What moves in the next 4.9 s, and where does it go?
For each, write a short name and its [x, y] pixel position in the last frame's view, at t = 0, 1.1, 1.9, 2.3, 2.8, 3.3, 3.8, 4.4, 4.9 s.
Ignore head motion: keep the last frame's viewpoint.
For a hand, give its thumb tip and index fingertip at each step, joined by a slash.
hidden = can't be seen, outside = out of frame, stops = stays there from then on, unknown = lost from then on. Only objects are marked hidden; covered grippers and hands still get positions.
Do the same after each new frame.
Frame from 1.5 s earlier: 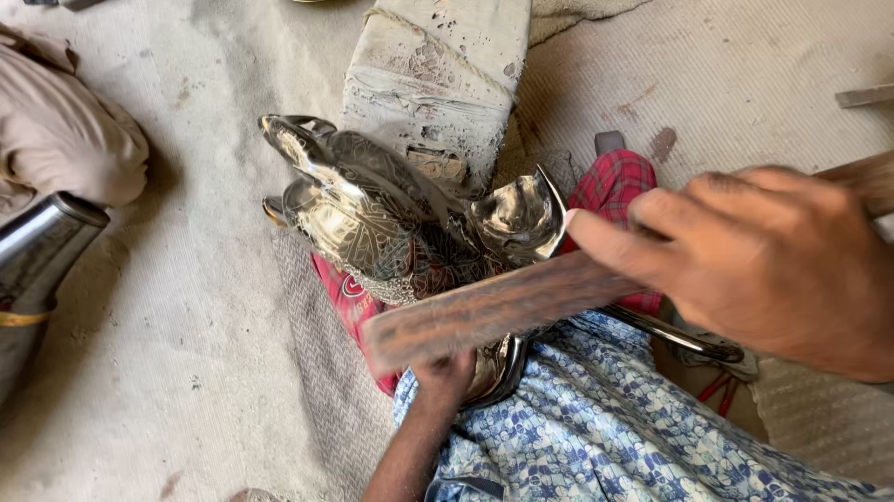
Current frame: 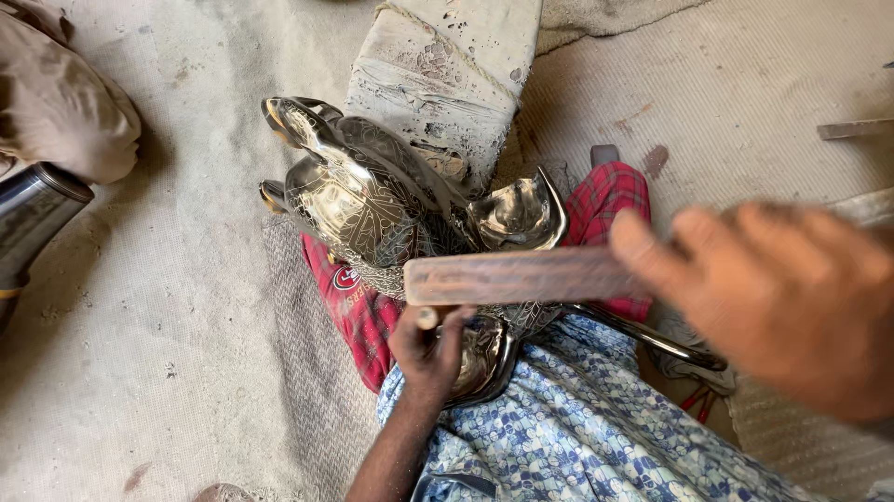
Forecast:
flat wooden mallet stick: [629, 272] [582, 265] [570, 269] [586, 279] [656, 288] [668, 282] [671, 282] [598, 291] [627, 288]
left hand: [458, 308]/[440, 301] [439, 311]/[422, 304] [431, 319]/[421, 311] [431, 319]/[415, 305] [425, 320]/[409, 310] [418, 319]/[402, 309] [426, 319]/[405, 302] [439, 321]/[430, 307] [439, 310]/[435, 312]
right hand: [669, 253]/[626, 214] [606, 269]/[564, 212] [619, 253]/[567, 207] [628, 279]/[560, 218] [628, 276]/[585, 228] [625, 276]/[581, 234] [631, 274]/[586, 228] [637, 288]/[599, 233] [648, 284]/[605, 232]

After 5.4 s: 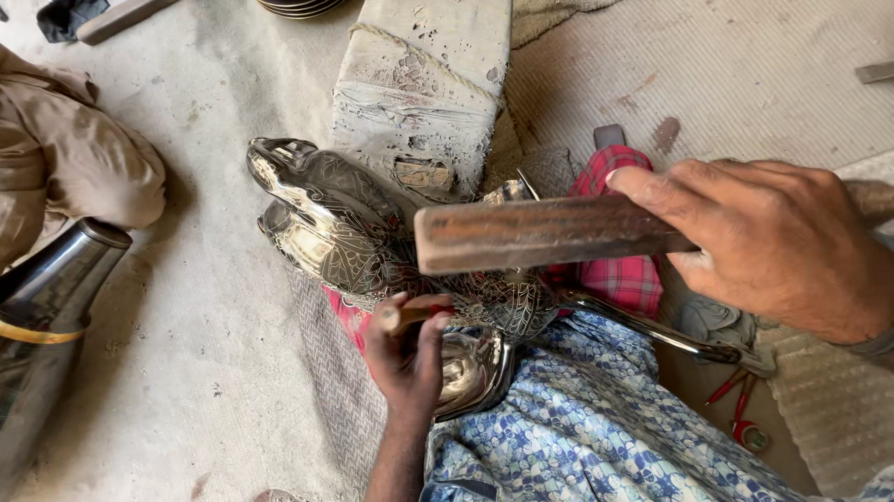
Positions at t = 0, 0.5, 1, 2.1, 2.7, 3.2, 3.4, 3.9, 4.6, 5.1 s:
engraved metal elephant figurine: [405, 268] [405, 268] [405, 268] [405, 268] [405, 268] [419, 284] [421, 282] [450, 257] [432, 236] [425, 240]
flat wooden mallet stick: [643, 223] [631, 255] [616, 290] [628, 326] [732, 306] [676, 391] stops
small engraving chisel: [412, 312] hidden hidden [462, 340] [196, 321] [246, 203] [243, 197] [185, 212] [243, 212] [223, 169]
left hand: [445, 318]/[413, 301] [457, 322]/[449, 312] [465, 326]/[455, 307] [477, 343]/[471, 330] [204, 318]/[161, 311] [255, 212]/[254, 191] [251, 208]/[249, 184] [196, 223]/[191, 194] [256, 225]/[256, 212] [236, 176]/[236, 165]
right hand: [662, 257]/[627, 187] [640, 255]/[599, 202] [669, 268]/[629, 237] [632, 297]/[649, 261] [708, 336]/[742, 306] [643, 368]/[644, 316] [642, 351]/[658, 318] [664, 268]/[675, 248] [641, 263]/[651, 251] [618, 332]/[618, 314]

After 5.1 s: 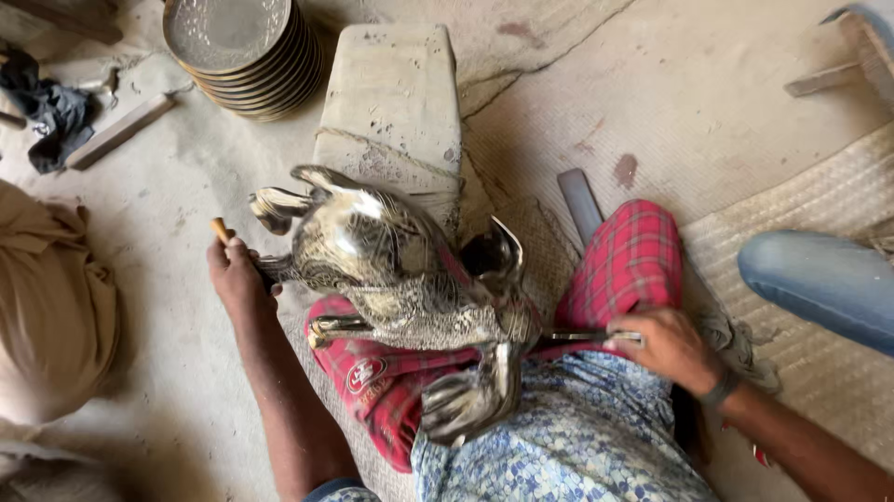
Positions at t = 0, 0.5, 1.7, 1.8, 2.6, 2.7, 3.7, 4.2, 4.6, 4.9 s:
engraved metal elephant figurine: [412, 279] [397, 278] [383, 254] stops
flat wooden mallet stick: [689, 411] [689, 411] [552, 228] [487, 259] [480, 256] [429, 265] [438, 264] [431, 258] [488, 218] [459, 251]
small engraving chisel: [226, 237] [238, 229] [383, 284] [377, 291] hidden hidden hidden hidden [373, 289] [384, 298]
left hand: [239, 242]/[238, 232] [246, 229]/[240, 220] [405, 280]/[374, 272] [406, 279]/[374, 272] [390, 281]/[383, 277] [393, 280]/[388, 276] [401, 285]/[392, 274] [398, 288]/[394, 282] [394, 291]/[349, 278] [406, 292]/[376, 279]
right hand: [617, 346]/[615, 327] [618, 374]/[613, 351] [581, 305]/[586, 256] [553, 285]/[556, 225] [508, 238]/[477, 214] [509, 239]/[479, 214] [507, 239]/[485, 210] [510, 260]/[495, 221] [536, 274]/[535, 213] [527, 284]/[515, 226]

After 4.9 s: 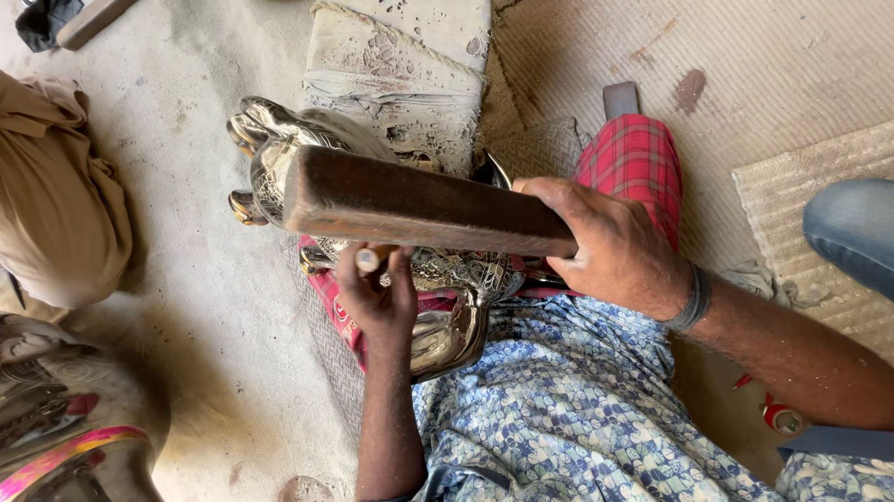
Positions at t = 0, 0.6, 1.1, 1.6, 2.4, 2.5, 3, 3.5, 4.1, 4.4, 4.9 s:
flat wooden mallet stick: [454, 212] [432, 233] [457, 225] [473, 227] [463, 229] [461, 239] [453, 253] [493, 241] [450, 262] [483, 237] [408, 263]
small engraving chisel: [374, 257] hidden hidden hidden [368, 274] [367, 281] hidden hidden [373, 258] hidden hidden
left hand: [400, 248]/[363, 237] [390, 246]/[383, 236] [395, 242]/[388, 230] [397, 242]/[394, 238] [396, 252]/[362, 255] [397, 255]/[377, 247] [396, 261]/[390, 240] [361, 288]/[378, 241] [377, 249]/[391, 239] [408, 240]/[405, 229] [406, 238]/[395, 235]
right hand: [537, 249]/[524, 184] [536, 200]/[483, 172] [544, 201]/[500, 172] [539, 206]/[499, 172] [551, 226]/[513, 181] [548, 222]/[505, 186] [532, 209]/[483, 194] [537, 204]/[483, 192] [529, 207]/[479, 188] [526, 212]/[485, 191] [538, 210]/[465, 190]

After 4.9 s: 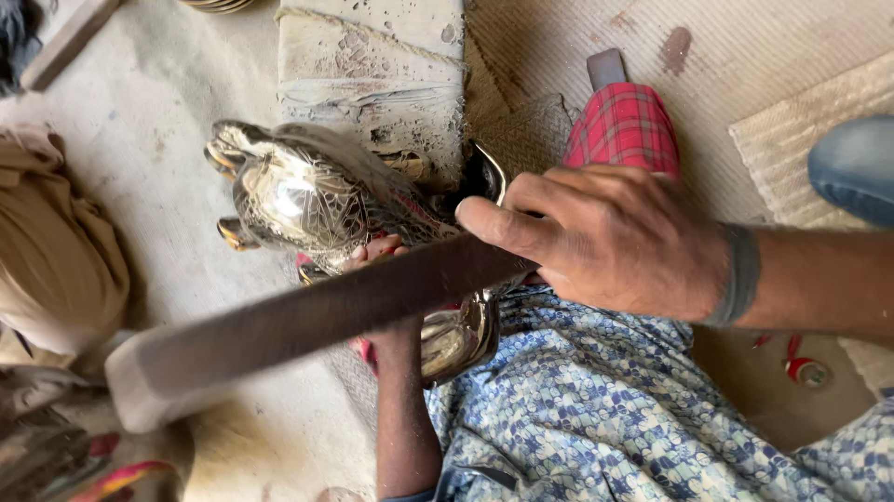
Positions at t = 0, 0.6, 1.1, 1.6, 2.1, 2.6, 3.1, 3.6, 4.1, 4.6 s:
flat wooden mallet stick: [398, 286] [421, 276] [421, 265] [398, 264] [476, 238] [413, 247] [465, 230] [463, 227] [435, 239] [494, 224]
left hand: [399, 250]/[388, 250] [401, 268]/[379, 255] [405, 272]/[371, 271] [405, 276]/[364, 280] [404, 273]/[387, 268] [401, 263]/[386, 260] [400, 261]/[391, 259] [400, 261]/[390, 255] stops
right hand: [525, 211]/[445, 203] [482, 229]/[405, 208] [466, 230]/[419, 192] [510, 227]/[452, 194] [527, 209]/[468, 184] [530, 207]/[483, 175] [541, 204]/[479, 173] [533, 214]/[493, 174] [531, 197]/[477, 175] [562, 215]/[517, 169]

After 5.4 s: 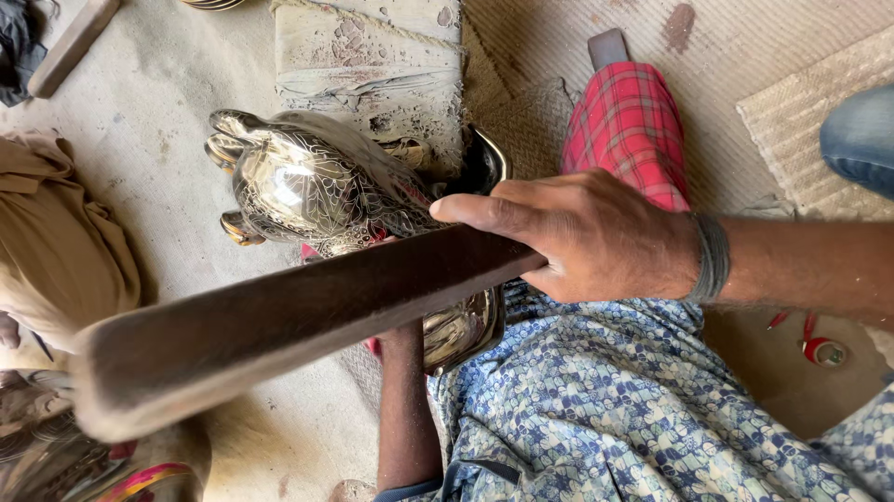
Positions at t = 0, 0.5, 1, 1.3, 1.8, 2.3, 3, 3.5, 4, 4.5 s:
flat wooden mallet stick: [377, 286] [477, 238] [422, 274] [442, 278] [433, 263] [328, 304] [413, 259] [476, 233] [468, 238] [385, 258]
left hand: [401, 266]/[376, 249] [331, 274]/[351, 259] [361, 296]/[387, 252] [362, 253]/[388, 238] [405, 275]/[385, 264] [388, 291]/[393, 269] [407, 271]/[379, 272] [410, 266]/[371, 279] [411, 268]/[397, 260] [408, 256]/[395, 250]
right hand: [501, 239]/[444, 197] [517, 191]/[457, 192] [500, 206]/[441, 203] [499, 200]/[437, 202] [471, 214]/[407, 203] [502, 225]/[454, 200] [517, 206]/[459, 177] [522, 191]/[469, 179] [519, 191]/[466, 185] [512, 227]/[485, 169]

